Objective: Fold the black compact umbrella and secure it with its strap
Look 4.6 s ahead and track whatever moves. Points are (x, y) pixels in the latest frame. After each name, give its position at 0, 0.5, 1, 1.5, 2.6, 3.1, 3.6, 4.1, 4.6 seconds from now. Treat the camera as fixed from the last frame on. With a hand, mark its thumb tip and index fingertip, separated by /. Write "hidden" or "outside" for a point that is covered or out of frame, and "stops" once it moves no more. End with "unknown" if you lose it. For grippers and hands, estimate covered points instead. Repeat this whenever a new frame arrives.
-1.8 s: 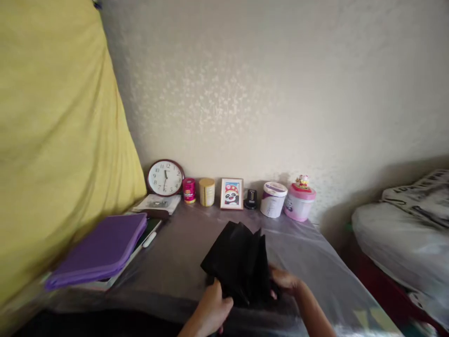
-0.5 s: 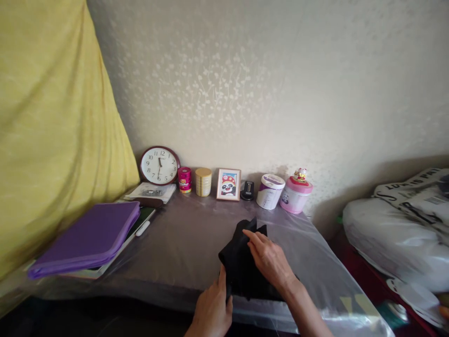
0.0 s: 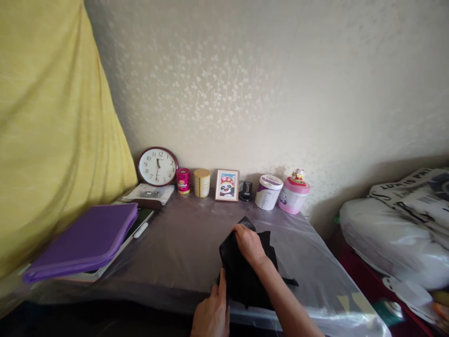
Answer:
black compact umbrella: (244, 265) (243, 264) (246, 258) (243, 261) (243, 258) (239, 260) (238, 262) (239, 256) (237, 260)
left hand: (222, 308)/(225, 269) (223, 311)/(233, 269) (221, 309)/(229, 267) (222, 306)/(226, 268) (233, 298)/(222, 264) stops
right hand: (238, 231)/(233, 231) (233, 236)/(228, 233) (248, 272)/(238, 264) (228, 246)/(224, 245) (269, 254)/(269, 254) (231, 237)/(231, 233) (226, 241)/(227, 236) (222, 254)/(216, 253) (226, 244)/(223, 245)

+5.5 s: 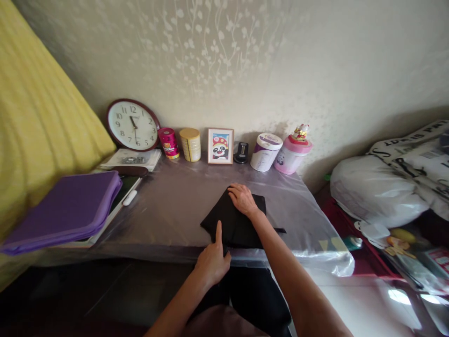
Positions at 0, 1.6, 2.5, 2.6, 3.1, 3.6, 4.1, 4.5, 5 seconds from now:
left hand: (227, 251)/(216, 223) (228, 250)/(218, 229) (229, 248)/(230, 223) stops

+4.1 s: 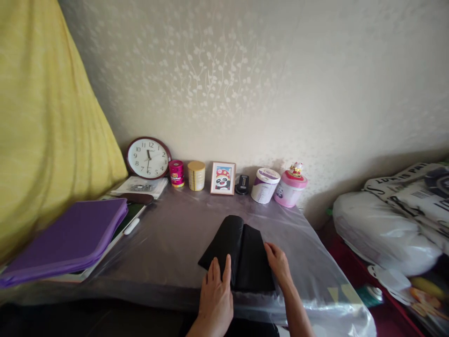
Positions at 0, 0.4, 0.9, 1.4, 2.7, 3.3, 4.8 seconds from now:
black compact umbrella: (234, 255) (234, 254) (233, 253) (230, 253) (228, 252) (230, 253) (224, 252)
left hand: (221, 291)/(228, 257) (221, 291)/(227, 257) (220, 295)/(227, 257) (224, 295)/(225, 269) (221, 290)/(223, 257) (220, 288)/(222, 258) (216, 290)/(220, 264)
right hand: (267, 245)/(263, 245) (261, 240)/(259, 242) (253, 229)/(250, 227) (226, 223)/(227, 220) (225, 224)/(220, 225) (264, 241)/(260, 242) (226, 223)/(226, 220)

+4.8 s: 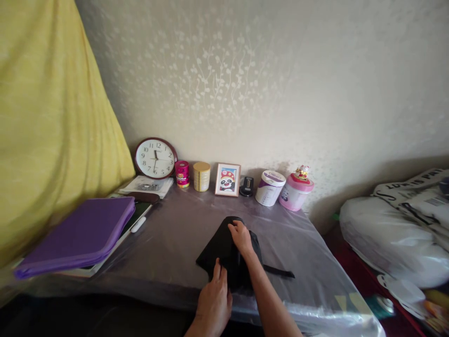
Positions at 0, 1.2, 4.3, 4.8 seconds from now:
black compact umbrella: (229, 254) (228, 253) (246, 258) (246, 258)
left hand: (220, 292)/(224, 266) (220, 289)/(221, 259) (234, 291)/(223, 264) (234, 292)/(224, 265)
right hand: (230, 225)/(231, 222) (229, 225)/(224, 225) (278, 249)/(269, 250) (271, 252)/(269, 248)

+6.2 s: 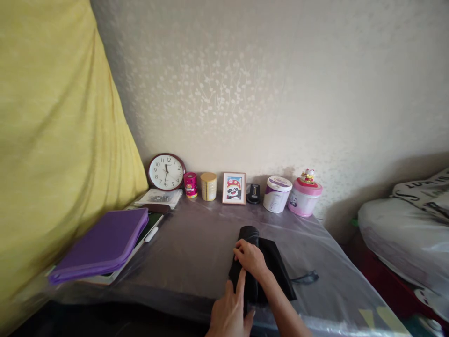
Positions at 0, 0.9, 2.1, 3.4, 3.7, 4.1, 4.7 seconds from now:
left hand: (247, 312)/(241, 272) (246, 308)/(236, 269) (247, 305)/(234, 268) (242, 303)/(234, 279) (251, 297)/(253, 277) (247, 307)/(250, 274) (244, 306)/(244, 265)
right hand: (237, 250)/(235, 249) (244, 239)/(238, 239) (274, 255)/(273, 255) (235, 243)/(235, 241) (236, 251)/(231, 247) (243, 259)/(235, 257) (244, 229)/(239, 228)

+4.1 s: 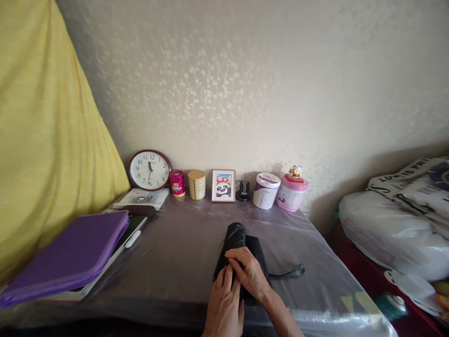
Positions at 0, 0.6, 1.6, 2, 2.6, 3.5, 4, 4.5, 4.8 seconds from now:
left hand: (236, 306)/(239, 272) (234, 306)/(234, 264) (231, 299)/(227, 266) (235, 302)/(225, 267) (230, 292)/(215, 265) (222, 282)/(213, 267) (222, 283)/(213, 265) (231, 293)/(215, 267) (232, 298)/(220, 267)
right hand: (232, 258)/(224, 256) (234, 227)/(229, 226) (268, 241)/(264, 241) (267, 251)/(263, 256) (248, 253)/(243, 250) (261, 246)/(258, 249) (257, 243)/(255, 252) (252, 234)/(248, 238) (237, 230)/(236, 232)

